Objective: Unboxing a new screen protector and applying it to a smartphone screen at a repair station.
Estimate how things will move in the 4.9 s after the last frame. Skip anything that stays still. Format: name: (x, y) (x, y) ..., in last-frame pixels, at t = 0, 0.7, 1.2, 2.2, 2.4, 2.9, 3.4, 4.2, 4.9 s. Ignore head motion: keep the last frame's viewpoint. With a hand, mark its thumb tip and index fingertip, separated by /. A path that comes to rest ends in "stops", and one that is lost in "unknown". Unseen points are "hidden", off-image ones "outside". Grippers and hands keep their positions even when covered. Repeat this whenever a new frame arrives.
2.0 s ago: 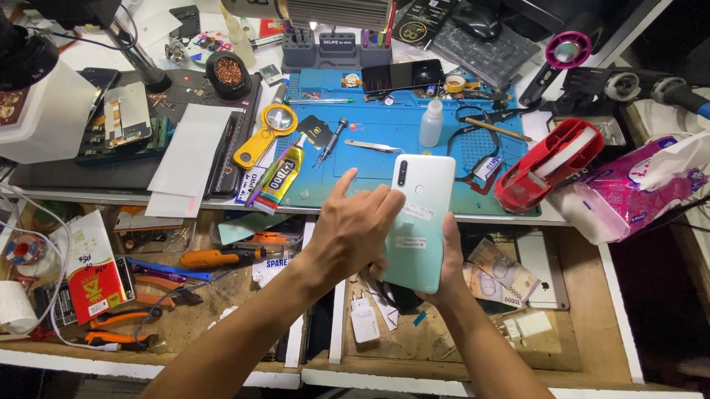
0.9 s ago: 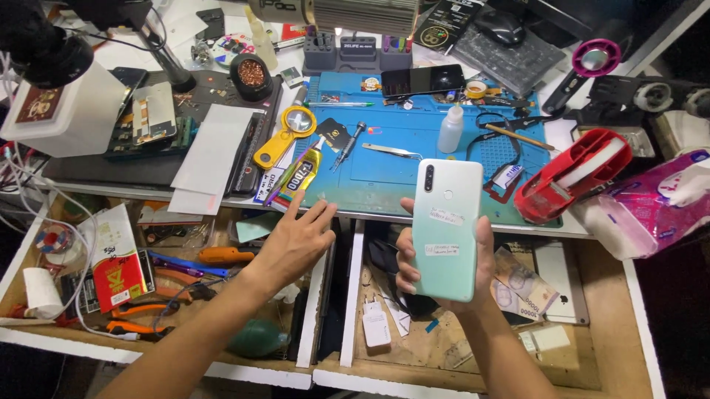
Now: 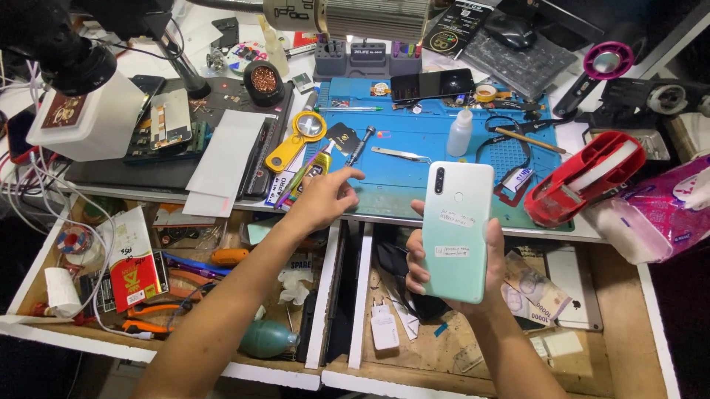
white and mint green smartphone: (457, 232) (457, 231) (456, 231) (461, 230) (462, 230) (463, 229) (445, 239) (414, 225) (440, 230)
small white handwritten label: (456, 218) (457, 218) (456, 218) (461, 217) (463, 217) (463, 217) (444, 229) hidden hidden
left hand: (355, 203)/(366, 179) (333, 188)/(329, 187) (341, 203)/(343, 207) (335, 202)/(337, 206) (332, 215)/(336, 211) (303, 217)/(319, 189) (420, 233)/(440, 215) (421, 245)/(435, 223) (394, 171)/(411, 181)
right hand: (500, 221)/(412, 205) (502, 222)/(414, 205) (501, 221)/(413, 205) (506, 222)/(416, 204) (509, 221)/(417, 203) (510, 221)/(418, 202) (488, 232)/(407, 222) (436, 219)/(397, 236) (469, 228)/(420, 225)

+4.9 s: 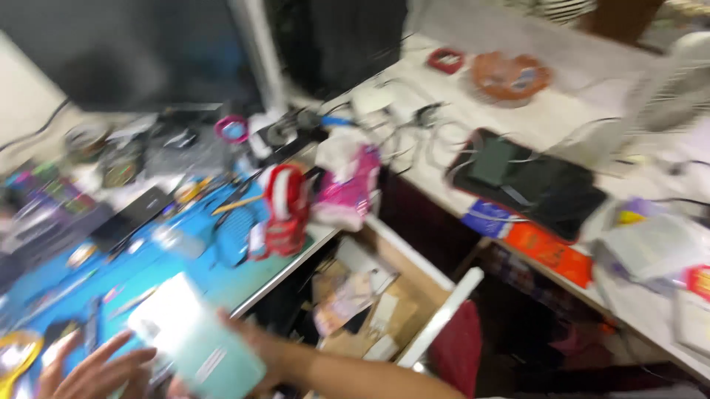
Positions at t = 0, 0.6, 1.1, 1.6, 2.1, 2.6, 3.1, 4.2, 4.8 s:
white and mint green smartphone: (197, 338) (187, 340) (194, 339) (166, 347) (169, 356) (178, 338) (178, 337) (168, 346) (163, 346)
small white handwritten label: hidden (124, 372) (120, 367) (126, 382) (157, 364) (164, 354) (166, 364) stops
left hand: (79, 347)/(125, 329) (130, 387)/(141, 372) (116, 369)/(128, 355) (115, 380)/(133, 365) (137, 376)/(135, 352) (147, 374)/(148, 373) (153, 375)/(164, 373) (151, 371)/(139, 382) (100, 370)/(86, 353)
right hand: (223, 311)/(174, 352) (210, 307)/(171, 336) (207, 324)/(168, 330) (167, 347)/(159, 323) (178, 354)/(166, 342) (182, 339)/(185, 330) (200, 342)/(194, 272) (177, 351)/(184, 280) (168, 354)/(175, 281)

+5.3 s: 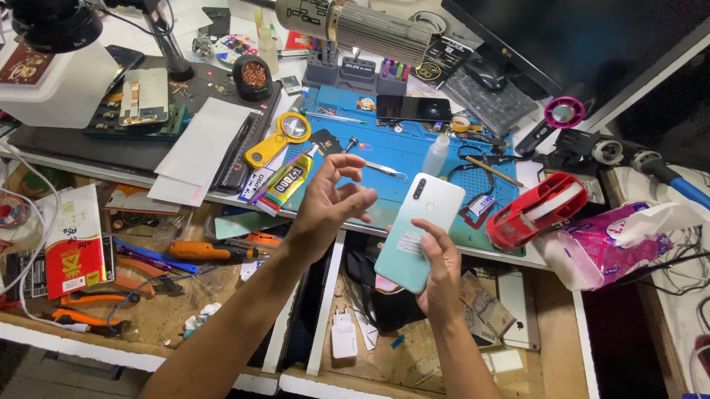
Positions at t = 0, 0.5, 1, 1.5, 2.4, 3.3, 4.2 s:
yellow T-7000 glue tube: (287, 182) (287, 182) (287, 182) (287, 182) (287, 182) (299, 171) (301, 176)
left hand: (367, 186)/(359, 162) (321, 198)/(324, 185) (326, 196)/(327, 185) (313, 195)/(325, 185) (318, 199)/(325, 179) (297, 199)/(302, 201) (287, 198)/(287, 204)

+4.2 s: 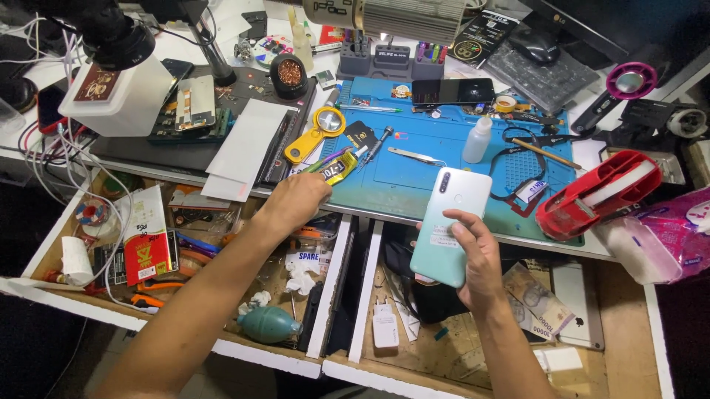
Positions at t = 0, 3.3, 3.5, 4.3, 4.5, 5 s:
white and mint green smartphone: (451, 227) (402, 206) stops
yellow T-7000 glue tube: (333, 170) (365, 179) stops
right hand: (453, 227)/(444, 209) (435, 263)/(419, 239) (428, 261)/(419, 253) (426, 247)/(418, 239) (419, 247)/(416, 243) (427, 242)/(422, 235)

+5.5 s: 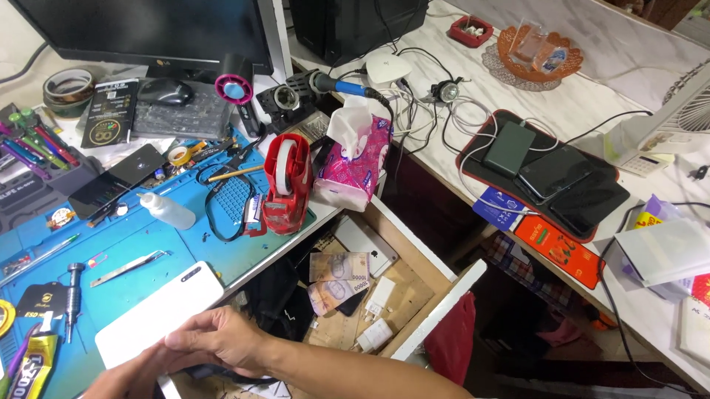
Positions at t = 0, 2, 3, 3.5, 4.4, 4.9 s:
left hand: (173, 392)/(167, 334) outside outside outside outside outside
right hand: (172, 342)/(164, 338) (177, 333)/(182, 325) (488, 295)/(479, 317) (485, 317)/(473, 330) unknown

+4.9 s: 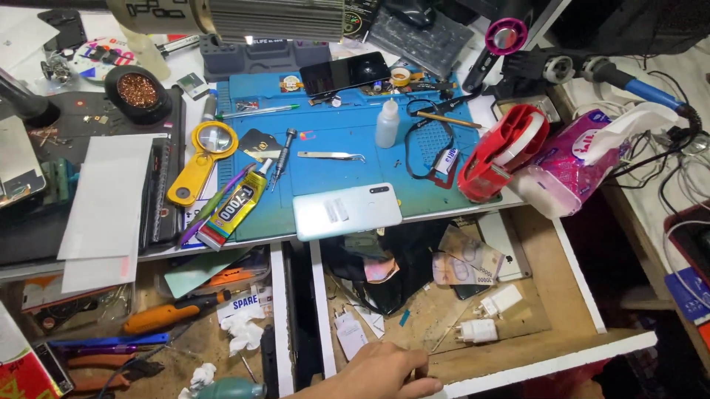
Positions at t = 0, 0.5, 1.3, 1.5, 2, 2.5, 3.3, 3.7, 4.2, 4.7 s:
white and mint green smartphone: (347, 211) (347, 211) (347, 211) (347, 211) (355, 204) (356, 208) (370, 213) (409, 238) (423, 225) (398, 215)
left hand: (439, 384)/(416, 382) (441, 381)/(417, 382) (402, 366)/(436, 340) (400, 302)/(414, 292) (351, 231)/(357, 221) (336, 234)/(353, 208) (365, 237)/(375, 195) (391, 254)/(377, 223) (423, 279)/(411, 224) (381, 264)/(390, 220)

